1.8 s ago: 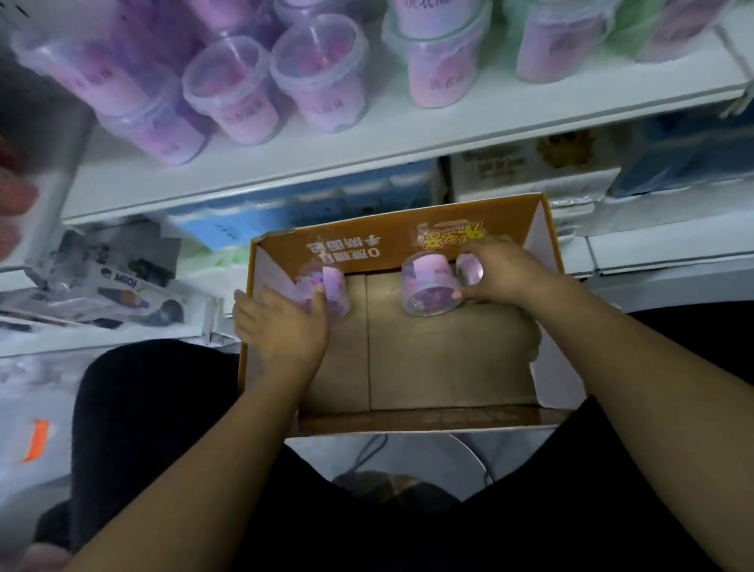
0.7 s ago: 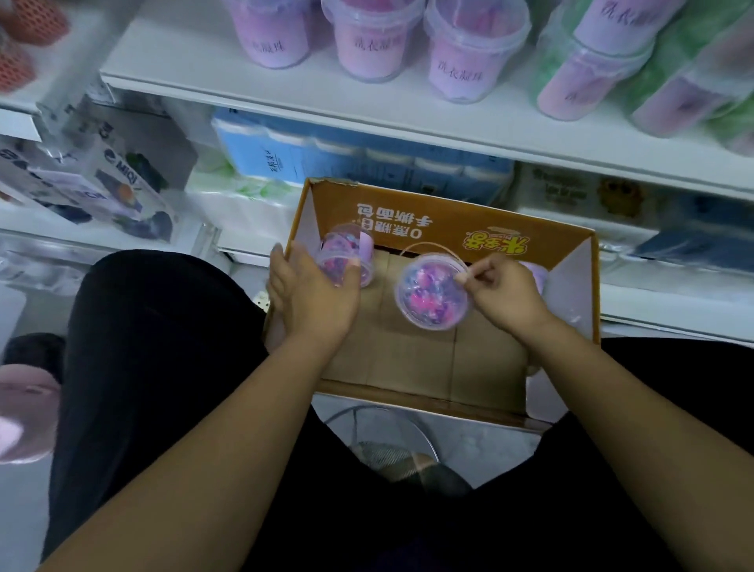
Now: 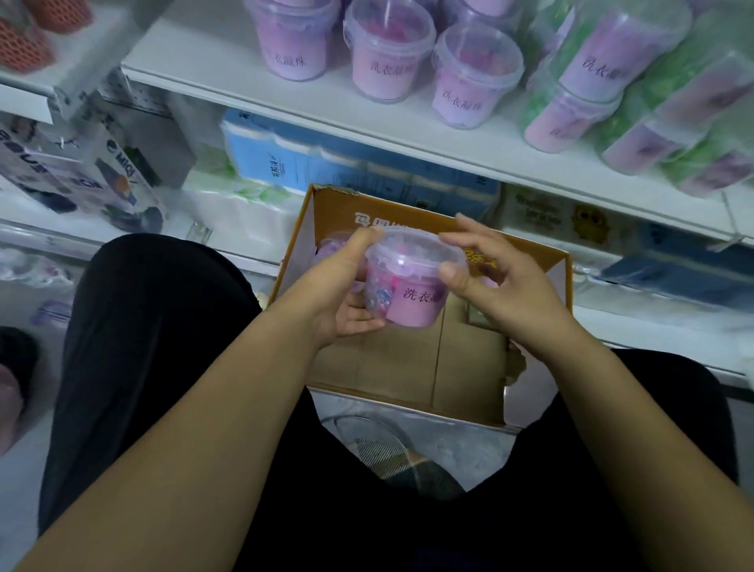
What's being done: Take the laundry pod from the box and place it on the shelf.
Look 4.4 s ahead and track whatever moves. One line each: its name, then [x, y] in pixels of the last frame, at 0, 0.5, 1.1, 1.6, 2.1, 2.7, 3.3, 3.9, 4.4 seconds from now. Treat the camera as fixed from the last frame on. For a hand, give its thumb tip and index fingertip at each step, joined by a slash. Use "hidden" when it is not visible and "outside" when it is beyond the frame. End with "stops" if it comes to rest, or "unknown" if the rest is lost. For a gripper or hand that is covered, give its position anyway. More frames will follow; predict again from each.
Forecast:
clear tub of purple laundry pods with pink label: [411, 277] [412, 187] outside outside outside outside stops
clear tub of purple laundry pods with pink label: [332, 249] [332, 249] [332, 249] [332, 249] [332, 249] [332, 249] [337, 261] [342, 264] [389, 254]
left hand: [386, 233]/[388, 270] [383, 149]/[383, 205] [295, 65]/[296, 112] [303, 57]/[296, 106] [302, 58]/[287, 103] [300, 149]/[276, 154] [310, 240]/[272, 255] [305, 245]/[277, 246] [375, 213]/[351, 224]
right hand: [439, 267]/[439, 230] [426, 171]/[437, 188] outside outside outside [355, 116]/[362, 78] [346, 273]/[356, 260] [350, 280]/[359, 273] [409, 260]/[420, 263]

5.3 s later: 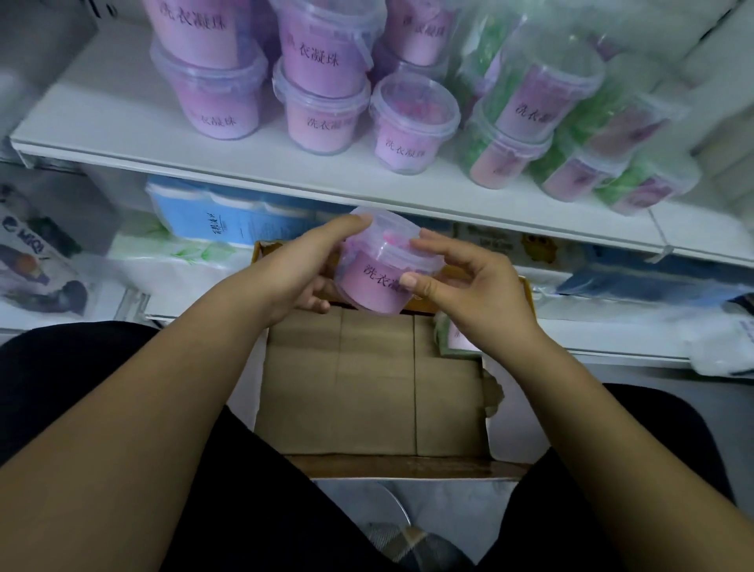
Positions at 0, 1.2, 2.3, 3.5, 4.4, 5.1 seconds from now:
clear tub of purple laundry pods with pink label: [386, 262] [440, 58] [432, 59] stops
clear tub of green laundry pods with pink label: [456, 336] [456, 336] [456, 336] [460, 324] [539, 320] [644, 257]
left hand: [368, 221]/[377, 255] [345, 173]/[314, 162] [398, 223]/[375, 190] [415, 273]/[398, 197] [558, 305]/[519, 314] [697, 244]/[595, 236]
right hand: [405, 283]/[412, 243] [454, 88]/[457, 36] [460, 287]/[460, 261] [456, 342]/[476, 300] [562, 358]/[580, 260] [701, 262]/[668, 251]

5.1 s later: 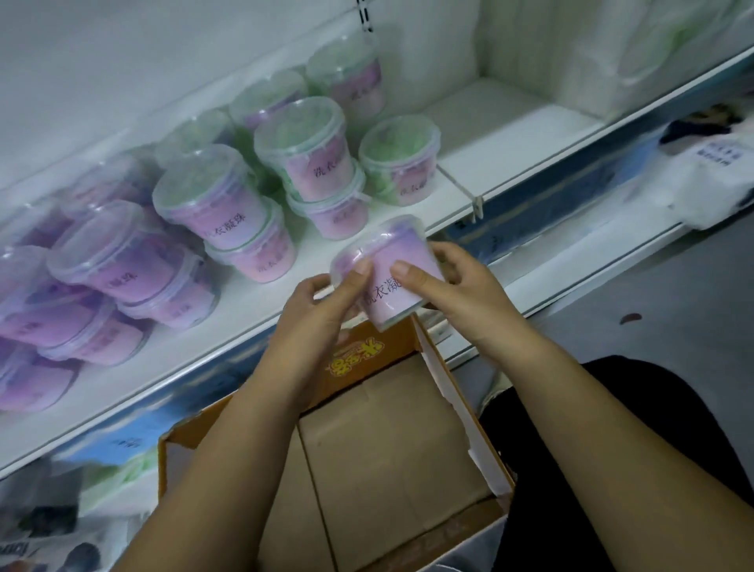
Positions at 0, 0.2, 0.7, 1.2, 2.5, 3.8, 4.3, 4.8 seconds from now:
clear tub of green laundry pods with pink label: [386, 272] [406, 250] [427, 179] [409, 89] [407, 98] [396, 112] [399, 113] [408, 121]
clear tub of green laundry pods with pink label: [306, 150] [306, 150] [306, 150] [306, 150] [306, 150] [306, 155] [307, 159] [319, 158]
clear tub of green laundry pods with pink label: [402, 159] [402, 159] [402, 159] [402, 159] [402, 159] [409, 174] [412, 177] [421, 181]
left hand: [370, 261]/[350, 275] [381, 215]/[344, 204] [445, 129]/[418, 151] [451, 53]/[390, 20] [439, 64]/[376, 51] [365, 213]/[316, 233] [366, 218]/[319, 239] [281, 300]/[242, 299]
right hand: [397, 267]/[407, 250] [418, 239]/[417, 223] [465, 148]/[455, 154] [468, 186]/[475, 178] [432, 216]/[470, 187] [384, 197]/[433, 149] [385, 198]/[435, 149] [340, 228]/[372, 204]

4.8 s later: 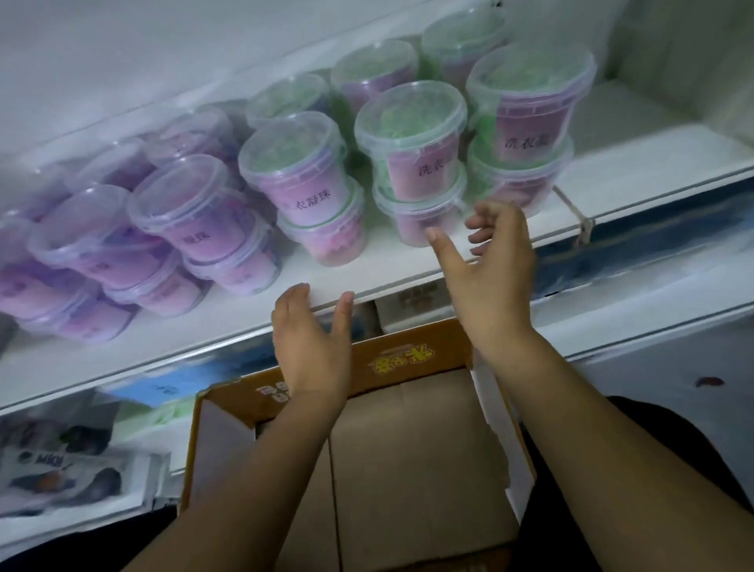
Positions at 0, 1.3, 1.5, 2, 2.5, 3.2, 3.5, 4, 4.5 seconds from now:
clear tub of purple laundry pods with pink label: [85, 315] [85, 315] [85, 315] [85, 315] [85, 315] [82, 315] [76, 321] [69, 329] [73, 328]
clear tub of purple laundry pods with pink label: [26, 274] [26, 274] [26, 274] [26, 274] [26, 274] [31, 274] [18, 279] [7, 288] [5, 282]
clear tub of purple laundry pods with pink label: [161, 287] [161, 287] [161, 287] [161, 287] [161, 287] [158, 287] [156, 290] [151, 299] [147, 300]
clear tub of green laundry pods with pink label: [329, 231] [341, 244] stops
clear tub of green laundry pods with pink label: [298, 169] [308, 177] [309, 175] [316, 177] stops
left hand: [347, 293]/[304, 283] [269, 277]/[224, 285] [272, 277]/[225, 285] [220, 344]/[184, 319] [103, 367]/[59, 368] [117, 325]/[72, 335] [108, 329]/[74, 340] [104, 335]/[75, 348] [110, 334]/[72, 346]
right hand: [431, 229]/[473, 208] [306, 266]/[364, 231] [304, 265]/[365, 231] [315, 303]/[367, 261] [157, 365]/[190, 311] [136, 317]/[195, 279] [137, 317]/[191, 280] [131, 326]/[186, 290] [128, 328]/[185, 295]

